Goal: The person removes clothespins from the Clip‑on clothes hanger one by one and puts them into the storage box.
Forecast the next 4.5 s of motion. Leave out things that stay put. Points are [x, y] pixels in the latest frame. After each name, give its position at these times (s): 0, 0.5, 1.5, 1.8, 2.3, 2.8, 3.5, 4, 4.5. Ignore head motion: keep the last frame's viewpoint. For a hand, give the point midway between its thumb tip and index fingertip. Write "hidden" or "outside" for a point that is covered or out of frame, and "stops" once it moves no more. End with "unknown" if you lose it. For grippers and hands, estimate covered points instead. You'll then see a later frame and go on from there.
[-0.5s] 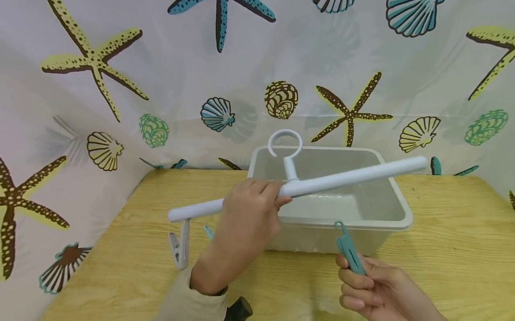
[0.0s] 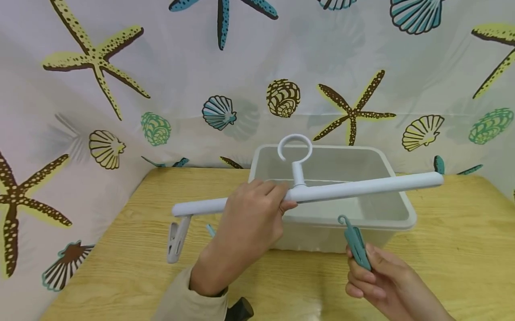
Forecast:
white clip-on clothes hanger: [303, 193] [306, 201] [313, 212] [312, 212] [313, 212] [314, 213] stops
dark teal clothespin: [356, 245] [367, 246] [383, 228] [386, 214] [387, 193] [394, 178] [392, 167] [382, 167] [380, 168]
light blue clothespin: [212, 231] [214, 231] [220, 234] [219, 234] [221, 236] stops
left hand: [276, 193] [279, 202] [284, 213] stops
right hand: [335, 243] [347, 241] [363, 226] [366, 212] [366, 194] [374, 178] [372, 167] [362, 167] [359, 167]

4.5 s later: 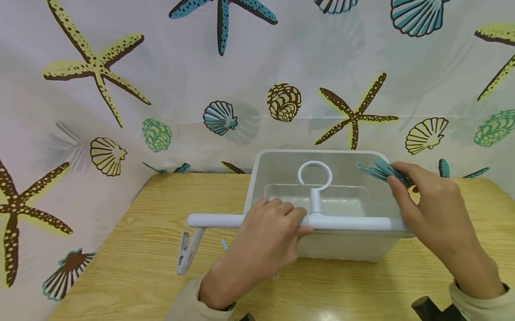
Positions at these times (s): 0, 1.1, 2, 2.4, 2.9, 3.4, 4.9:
white clip-on clothes hanger: [318, 222] [317, 220] [315, 218] [316, 220] [315, 218] [309, 213] [340, 180]
light blue clothespin: [224, 244] [223, 245] [221, 244] [221, 245] [220, 242] [216, 240] [258, 191]
left hand: [289, 219] [286, 219] [286, 219] [286, 219] [285, 216] [280, 211] [281, 202]
right hand: [362, 172] [356, 176] [368, 198] [368, 201] [359, 217] [349, 220] [384, 197]

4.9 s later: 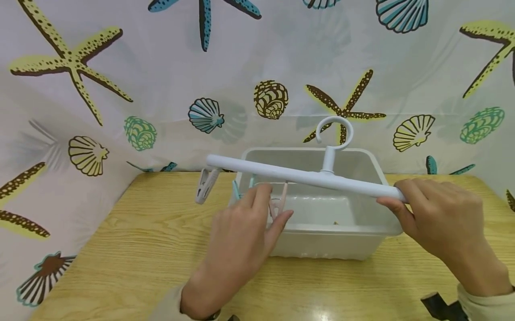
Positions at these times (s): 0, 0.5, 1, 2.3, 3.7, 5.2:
white clip-on clothes hanger: [324, 179] [324, 179] [324, 185] [329, 195] [323, 187] [321, 192]
pale pink clothespin: [279, 205] [268, 195] [271, 198] [278, 214] [267, 204] [274, 218]
light blue clothespin: [241, 191] [236, 187] [235, 196] [236, 211] [225, 195] [236, 210]
left hand: [265, 202] [258, 191] [255, 201] [260, 215] [255, 202] [258, 224]

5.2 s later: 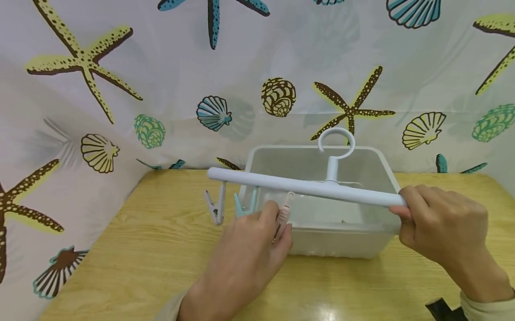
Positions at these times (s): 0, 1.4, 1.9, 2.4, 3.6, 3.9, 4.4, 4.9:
white clip-on clothes hanger: [330, 190] [333, 208] [335, 211] [335, 217] [347, 218] [349, 218] [350, 218] [353, 218]
pale pink clothespin: [283, 215] [235, 176] [221, 157] [223, 162] [250, 166] [258, 166] [256, 171] [263, 174]
light blue clothespin: [245, 207] [254, 238] [255, 244] [255, 253] [263, 253] stops
left hand: [267, 221] [227, 182] [214, 165] [218, 169] [237, 172] [243, 173] [245, 173] [247, 173]
right hand: [378, 200] [377, 208] [380, 209] [379, 216] [397, 219] [399, 218] [399, 217] [403, 217]

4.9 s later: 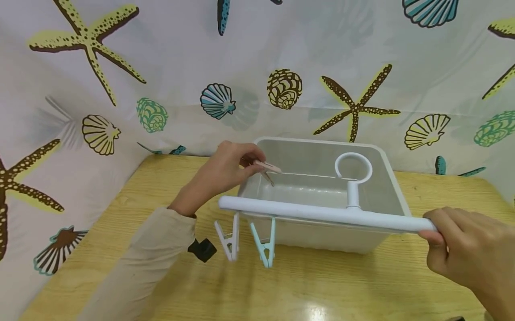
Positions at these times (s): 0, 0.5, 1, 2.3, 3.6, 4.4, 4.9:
white clip-on clothes hanger: [352, 216] [352, 217] [354, 216] [346, 197] [341, 202] [342, 201] [335, 204]
pale pink clothespin: [266, 168] [276, 170] [298, 211] stops
light blue clothespin: [266, 245] [266, 246] [266, 245] [264, 225] [254, 216] [251, 212] [247, 207]
left hand: [250, 165] [259, 168] [271, 170] [246, 220] [241, 222] [240, 205] [234, 209]
right hand: [403, 217] [402, 219] [406, 218] [393, 201] [387, 207] [386, 205] [379, 208]

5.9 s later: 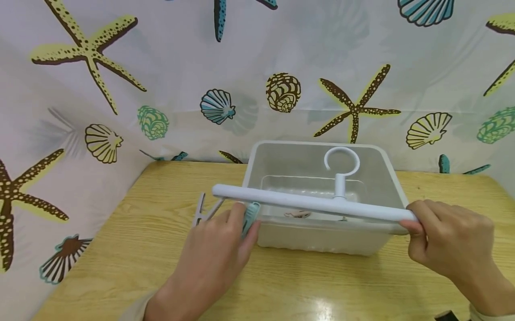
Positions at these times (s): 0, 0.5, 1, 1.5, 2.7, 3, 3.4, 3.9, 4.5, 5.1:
white clip-on clothes hanger: [338, 206] [341, 206] [340, 206] [340, 210] [341, 216] [341, 216] [341, 217] [340, 218] [341, 217] [346, 218]
light blue clothespin: [250, 218] [247, 223] [246, 225] [242, 229] [238, 219] [238, 216] [242, 209] [243, 193] [247, 169] [263, 169]
left hand: [239, 216] [237, 222] [236, 226] [231, 230] [225, 221] [225, 217] [228, 211] [229, 196] [234, 174] [247, 174]
right hand: [383, 210] [386, 211] [386, 212] [385, 214] [385, 217] [385, 218] [385, 218] [384, 219] [386, 219] [392, 221]

